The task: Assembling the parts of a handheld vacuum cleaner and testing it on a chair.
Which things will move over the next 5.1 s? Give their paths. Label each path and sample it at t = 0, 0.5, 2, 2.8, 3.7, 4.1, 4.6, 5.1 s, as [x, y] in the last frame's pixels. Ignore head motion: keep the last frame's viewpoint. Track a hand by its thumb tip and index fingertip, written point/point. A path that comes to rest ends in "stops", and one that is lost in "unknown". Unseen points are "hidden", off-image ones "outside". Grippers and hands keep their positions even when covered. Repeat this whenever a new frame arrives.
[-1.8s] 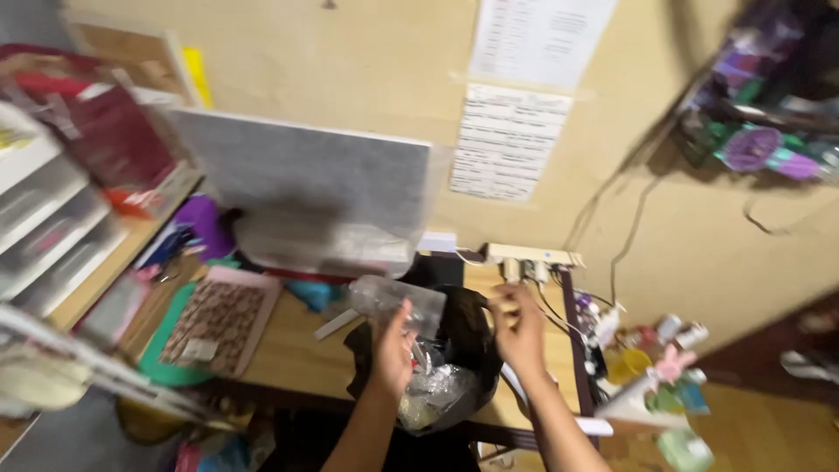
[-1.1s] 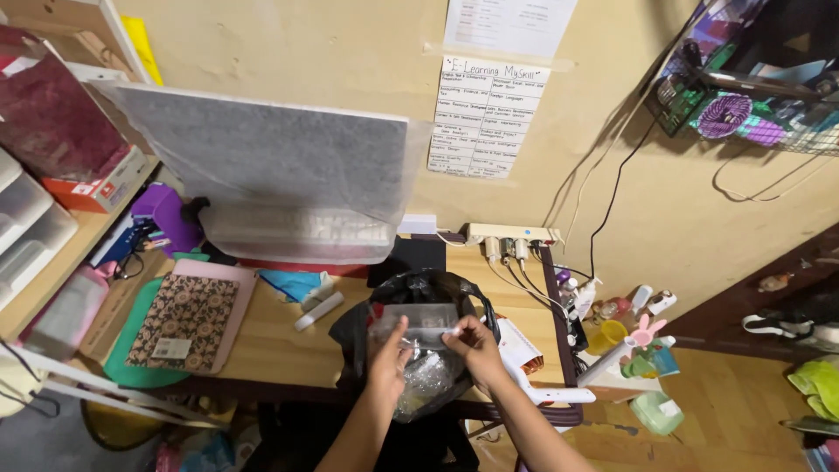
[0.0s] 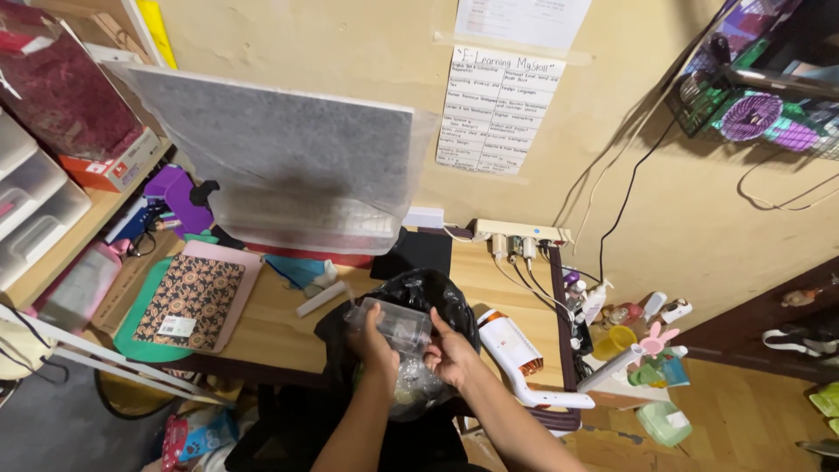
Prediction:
clear plastic dust cup: [393, 324] [388, 320] [408, 314] [385, 311] [412, 322] [400, 314] [352, 302] [363, 306]
small pleated filter with black rim: hidden hidden [452, 322] [462, 308] hidden hidden hidden [451, 308]
left hand: [376, 306]/[371, 301] [361, 304]/[356, 302] [421, 328]/[399, 288] [394, 330]/[373, 287] [414, 343]/[410, 293] [404, 333]/[395, 285] [375, 311]/[319, 275] [340, 297]/[322, 283]
right hand: [435, 307]/[423, 329] [433, 321]/[443, 330] [447, 324]/[447, 310] [459, 303]/[457, 292] [418, 326]/[418, 304] [440, 313]/[438, 300] [456, 327]/[436, 296] [458, 315]/[457, 285]

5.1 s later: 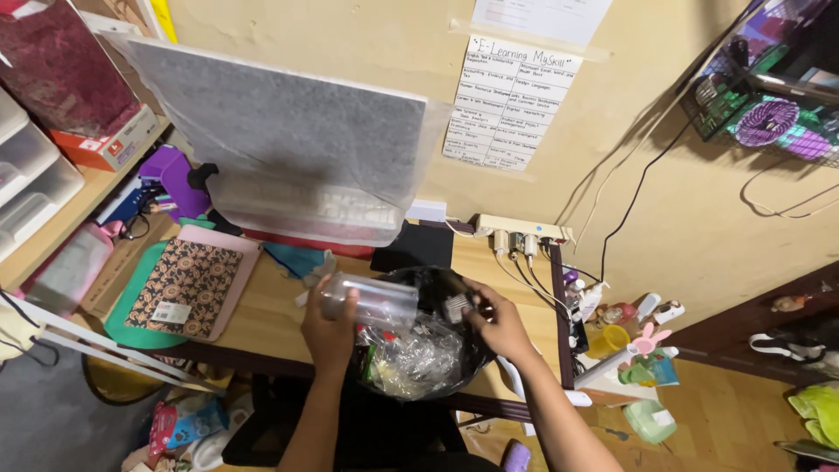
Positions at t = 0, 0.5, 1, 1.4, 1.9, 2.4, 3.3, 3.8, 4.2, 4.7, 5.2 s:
clear plastic dust cup: [371, 302] [346, 284] [285, 313] [310, 333] [295, 324] stops
small pleated filter with black rim: [458, 305] [451, 308] [443, 319] [445, 318] [440, 320] [432, 314] [418, 318] [405, 312] [411, 324] [410, 319] [400, 312]
left hand: [347, 292]/[327, 277] [316, 283]/[313, 275] [253, 327]/[264, 326] [293, 334]/[294, 346] [438, 343]/[441, 285] [436, 328]/[423, 296] [416, 325]/[412, 295] [416, 325]/[398, 290] [415, 332]/[406, 302] [418, 332]/[404, 292] [403, 334]/[391, 300]
right hand: [464, 313]/[464, 282] [460, 313]/[462, 291] [449, 325]/[454, 303] [451, 326]/[457, 303] [452, 319]/[447, 304] [425, 321]/[429, 310] [421, 320]/[421, 315] [441, 339]/[442, 307] [419, 316]/[417, 311] [426, 320]/[427, 306] [444, 338]/[443, 316]

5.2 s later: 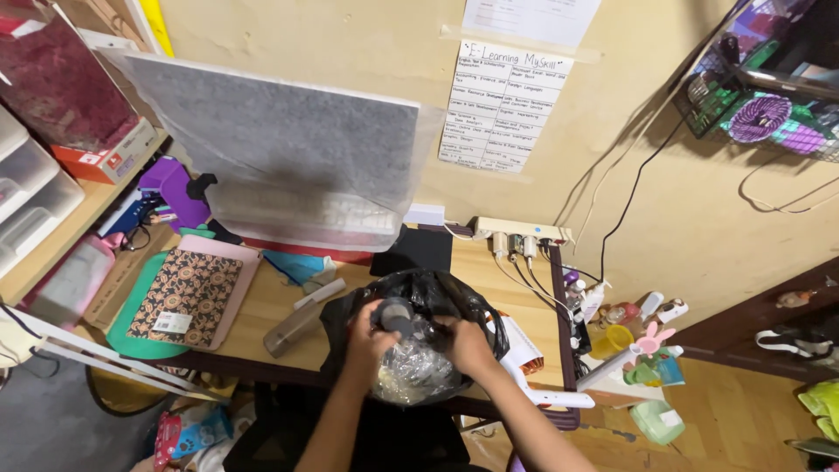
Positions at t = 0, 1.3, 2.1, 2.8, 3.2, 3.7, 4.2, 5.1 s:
clear plastic dust cup: [294, 328] [294, 328] [294, 328] [294, 328] [294, 328] [284, 324] [277, 292] [412, 314]
small pleated filter with black rim: [393, 317] [409, 329] [329, 313] [403, 299] [410, 338] [417, 326] [451, 330] [432, 290]
left hand: [397, 339]/[385, 305] [414, 346]/[405, 308] [348, 323]/[321, 290] [408, 318]/[395, 274] [405, 356]/[412, 305] [295, 336]/[273, 303] [284, 323]/[278, 299] [377, 285]/[407, 285]
right hand: [439, 342]/[438, 320] [418, 319]/[412, 321] [378, 349]/[371, 326] [442, 315]/[452, 312] [426, 318]/[420, 299] [416, 326]/[430, 298] [478, 304]/[459, 311] [436, 277]/[438, 279]

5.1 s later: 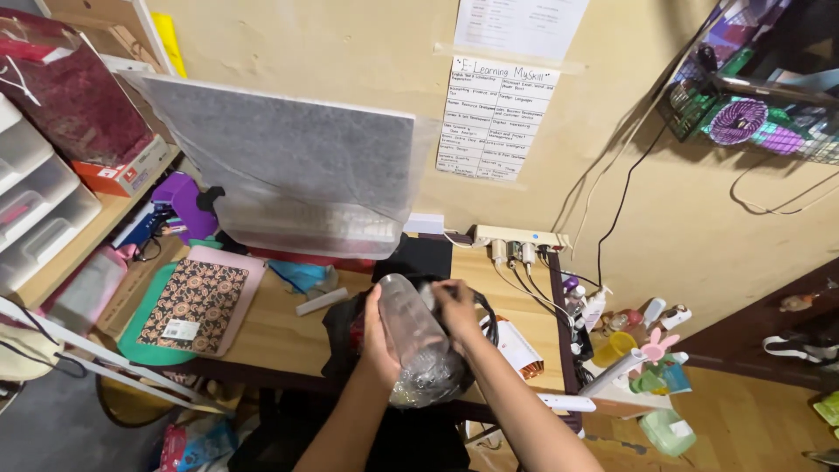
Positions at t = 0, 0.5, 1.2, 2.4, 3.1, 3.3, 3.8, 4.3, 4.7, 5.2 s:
clear plastic dust cup: [410, 319] [397, 319] [418, 319] [369, 321] [404, 335] [375, 305] [391, 309] [399, 310] [405, 312] [404, 305]
small pleated filter with black rim: [431, 296] hidden hidden [393, 290] [425, 295] [445, 300] [414, 317] [421, 319] [434, 326] [435, 319]
left hand: [377, 291]/[406, 291] [353, 300]/[387, 294] [384, 292]/[398, 288] [332, 294]/[364, 280] [368, 301]/[404, 291] [332, 292]/[355, 286] [351, 287]/[377, 287] [367, 290]/[400, 291] stops
right hand: [436, 285]/[438, 287] [461, 323]/[451, 311] [426, 371]/[407, 312] [441, 322]/[444, 297] [440, 308]/[436, 295] [469, 304]/[458, 291] [423, 354]/[427, 306] [429, 338]/[427, 318] [426, 343]/[427, 327] [431, 331]/[436, 318]

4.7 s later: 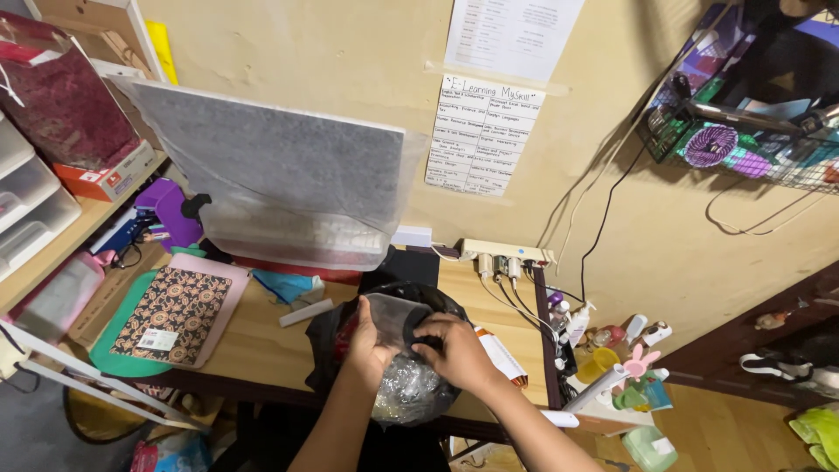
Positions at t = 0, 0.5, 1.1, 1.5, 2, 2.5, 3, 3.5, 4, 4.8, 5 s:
clear plastic dust cup: [395, 321] [394, 314] [394, 313] [393, 314] [396, 316] [394, 307] [386, 285] [391, 273] [378, 276] [367, 271] [363, 266]
small pleated filter with black rim: [425, 333] [426, 326] [418, 328] [418, 326] [423, 319] [412, 311] [403, 291] [408, 277] [395, 281] [387, 282] [382, 277]
white handheld vacuum body: [505, 361] [505, 361] [505, 361] [505, 361] [505, 361] [496, 368] [506, 336] [499, 315] [461, 321] [449, 321] [445, 320]
left hand: [361, 297]/[390, 299] [359, 293]/[386, 300] [363, 294]/[390, 296] [362, 294]/[389, 297] [371, 298]/[399, 297] [369, 291]/[377, 289] [360, 272]/[375, 269] [365, 264]/[385, 259] [359, 273]/[368, 260] [356, 269]/[342, 257] [350, 269]/[346, 252]
right hand: [416, 351]/[418, 334] [421, 338]/[427, 326] [411, 340]/[415, 328] [410, 341]/[415, 329] [418, 335]/[422, 309] [502, 389]/[529, 372] [528, 367]/[533, 359] [552, 341]/[539, 330] [524, 330]/[515, 332] [506, 349]/[507, 346] [502, 353]/[504, 347]

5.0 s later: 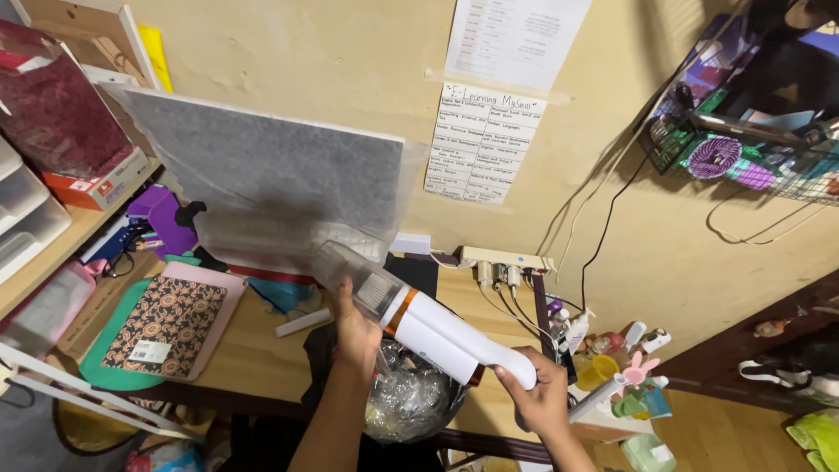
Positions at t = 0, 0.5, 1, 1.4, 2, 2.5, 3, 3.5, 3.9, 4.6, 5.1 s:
clear plastic dust cup: [358, 279] [359, 285] [419, 238] [457, 288] [418, 280] [393, 288] [411, 307] [432, 308] [428, 306] [500, 307] [466, 317]
small pleated filter with black rim: [378, 291] [379, 301] [442, 255] [467, 297] [432, 290] [411, 299] [431, 318] [450, 321] [447, 318] [510, 318] [470, 327]
white handheld vacuum body: [440, 337] [442, 342] [494, 301] [503, 331] [481, 327] [472, 339] [489, 362] [510, 366] [509, 365] [549, 359] [492, 368]
white crevice nozzle: [303, 321] [303, 321] [303, 321] [316, 314] [312, 284] [297, 275] [342, 262] [373, 259] [372, 261] [473, 276] [454, 285]
bin lined with black trash bag: [392, 379] [392, 379] [392, 379] [392, 379] [392, 379] [392, 379] [392, 379] [392, 379] [392, 379] [387, 368] [310, 370]
left hand: [345, 283]/[341, 265] [350, 291]/[367, 270] [370, 250]/[348, 231] [314, 299]/[304, 294] [320, 298]/[309, 281] [286, 259]/[289, 254] [331, 240]/[332, 234] [377, 239]/[370, 239] [377, 248]/[371, 246] [513, 375]/[514, 334] [415, 385]/[412, 382]
right hand: [499, 371]/[500, 364] [501, 355]/[501, 367] [551, 344]/[554, 336] [549, 360]/[553, 358] [537, 363]/[540, 348] [541, 373]/[538, 359] [557, 402]/[558, 383] [574, 411]/[578, 392] [565, 416]/[572, 393] [583, 398]/[594, 391] [509, 392]/[516, 395]

